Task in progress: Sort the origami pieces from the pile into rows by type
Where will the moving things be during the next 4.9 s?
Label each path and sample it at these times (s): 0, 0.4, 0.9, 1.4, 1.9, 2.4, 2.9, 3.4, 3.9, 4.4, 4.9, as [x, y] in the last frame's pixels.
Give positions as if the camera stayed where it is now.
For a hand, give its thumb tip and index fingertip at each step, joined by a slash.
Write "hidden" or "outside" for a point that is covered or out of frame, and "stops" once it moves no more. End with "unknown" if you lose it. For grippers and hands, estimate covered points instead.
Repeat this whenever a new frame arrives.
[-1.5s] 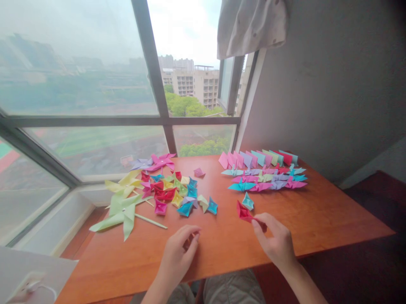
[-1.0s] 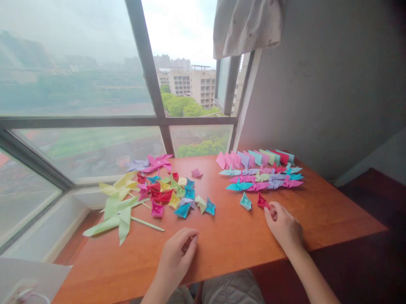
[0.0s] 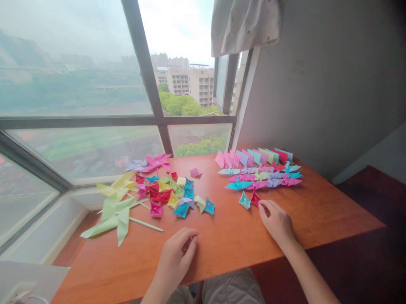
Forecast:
blue paper boat: [209, 207] [209, 207] [209, 207] [209, 207] [209, 207] [209, 207] [209, 207] [209, 207] [209, 207] [210, 209] [226, 228]
right hand: [261, 207]/[258, 205] [262, 207]/[259, 205] [263, 208]/[260, 205] [248, 208]/[246, 203] [249, 209]/[246, 205] [262, 208]/[260, 204] [262, 207]/[261, 204] [246, 209]/[244, 203] [246, 212]/[242, 205] [218, 213]/[215, 214] [241, 232]/[234, 232]

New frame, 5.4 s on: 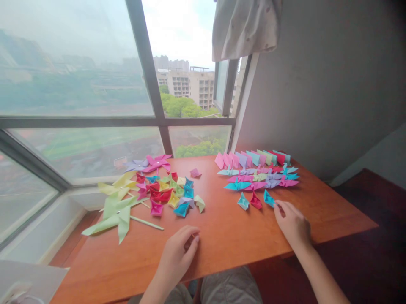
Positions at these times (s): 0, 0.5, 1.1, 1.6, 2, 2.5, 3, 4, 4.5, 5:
blue paper boat: [182, 209] [182, 209] [182, 210] [213, 228] [223, 228] [281, 198] stops
magenta paper boat: [157, 209] [157, 209] [157, 209] [157, 209] [157, 209] [157, 209] [157, 209] [156, 202] [210, 226] [224, 225]
left hand: [197, 237]/[201, 236] [198, 237]/[202, 237] [175, 215]/[177, 210] [202, 229]/[207, 229] [202, 230]/[207, 225] [180, 226]/[183, 222] [180, 225]/[181, 219] [152, 215]/[154, 210] [199, 232]/[206, 232] [195, 230]/[200, 217]
right hand: [278, 206]/[276, 203] [274, 205]/[273, 203] [272, 208]/[272, 201] [233, 231]/[226, 224] [237, 234]/[231, 236] [290, 205]/[287, 203] [287, 204]/[286, 197] [270, 211]/[265, 203] [232, 231]/[225, 222] [239, 229]/[233, 228]

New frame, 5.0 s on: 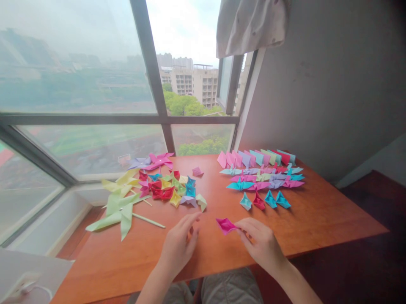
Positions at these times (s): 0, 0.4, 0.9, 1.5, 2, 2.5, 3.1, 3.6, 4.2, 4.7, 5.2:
magenta paper boat: [226, 225] [296, 196] stops
light green paper boat: [201, 202] [201, 202] [201, 202] [201, 202] [201, 202] [202, 201] [209, 216] [217, 231] [284, 198] [305, 198] [304, 197]
left hand: [197, 229]/[202, 216] [195, 229]/[200, 222] [195, 228]/[199, 222] [196, 228]/[199, 222] [188, 216]/[190, 211] [204, 211]/[202, 213] [198, 221]/[203, 224] [205, 229]/[211, 233] [188, 213]/[191, 209] stops
right hand: [241, 230]/[235, 229] [305, 204]/[305, 201] [302, 205]/[301, 202] [304, 207]/[303, 202] [303, 209]/[302, 204] [255, 226]/[249, 221] [243, 228]/[237, 221] [231, 236]/[222, 232] [297, 208]/[294, 205] [316, 205]/[314, 202] [314, 204]/[311, 200]

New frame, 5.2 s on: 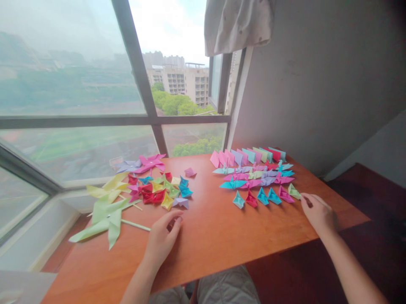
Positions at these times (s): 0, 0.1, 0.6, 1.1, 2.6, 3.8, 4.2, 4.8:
yellow paper boat: [167, 202] [167, 202] [167, 202] [167, 203] [309, 191] [304, 190] stops
left hand: [180, 219]/[183, 215] [180, 219]/[183, 215] [173, 214]/[175, 211] [162, 211]/[165, 210] [177, 224]/[182, 220] [179, 225]/[183, 221] [177, 221]/[181, 216] [173, 205]/[176, 201]
right hand: [303, 199]/[301, 195] [303, 199]/[301, 195] [309, 197]/[308, 192] [256, 212]/[251, 206] [319, 196]/[317, 194] [312, 197]/[311, 193] [315, 197]/[314, 193] [317, 196]/[314, 193]

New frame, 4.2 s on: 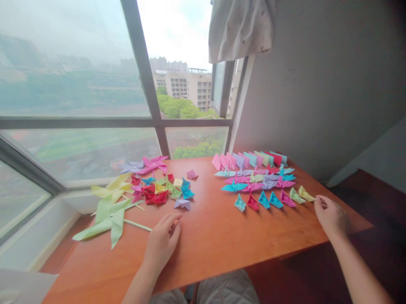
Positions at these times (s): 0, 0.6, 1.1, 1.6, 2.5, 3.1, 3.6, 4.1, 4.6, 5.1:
lavender paper boat: [182, 203] [182, 206] [185, 213] [207, 236] [317, 185] [315, 192] stops
left hand: [179, 222]/[183, 217] [175, 206]/[178, 202] [177, 218]/[182, 216] [198, 235]/[201, 241] [193, 225]/[192, 231] [193, 225]/[193, 232] [193, 226]/[193, 231] [192, 227]/[194, 231] [177, 214]/[179, 212] [155, 204]/[156, 202]
right hand: [318, 202]/[316, 198] [319, 201]/[317, 198] [317, 204]/[315, 198] [223, 251]/[212, 242] [328, 194]/[329, 192] [324, 199]/[322, 196] [324, 200]/[323, 196] [329, 195]/[326, 192] [229, 224]/[224, 221] [227, 221]/[222, 219]

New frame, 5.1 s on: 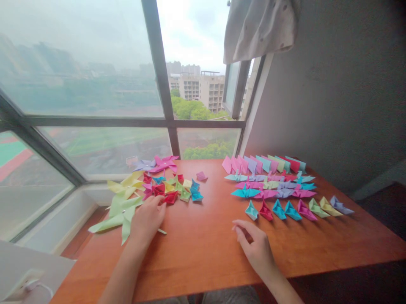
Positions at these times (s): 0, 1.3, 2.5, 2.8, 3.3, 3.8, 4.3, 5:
red paper boat: [170, 198] [219, 236] [264, 223] stops
left hand: [164, 203]/[165, 201] [206, 237]/[212, 238] [196, 234]/[201, 234] [196, 234]/[201, 234] [197, 234]/[201, 235] [196, 234]/[201, 235] [198, 217]/[202, 213] [201, 205]/[201, 208]
right hand: [238, 229]/[232, 226] [232, 237]/[228, 232] [272, 234]/[272, 235] [270, 233]/[271, 235] [269, 231]/[270, 234] [267, 229]/[269, 236] [247, 237]/[251, 250] [243, 239]/[247, 251]

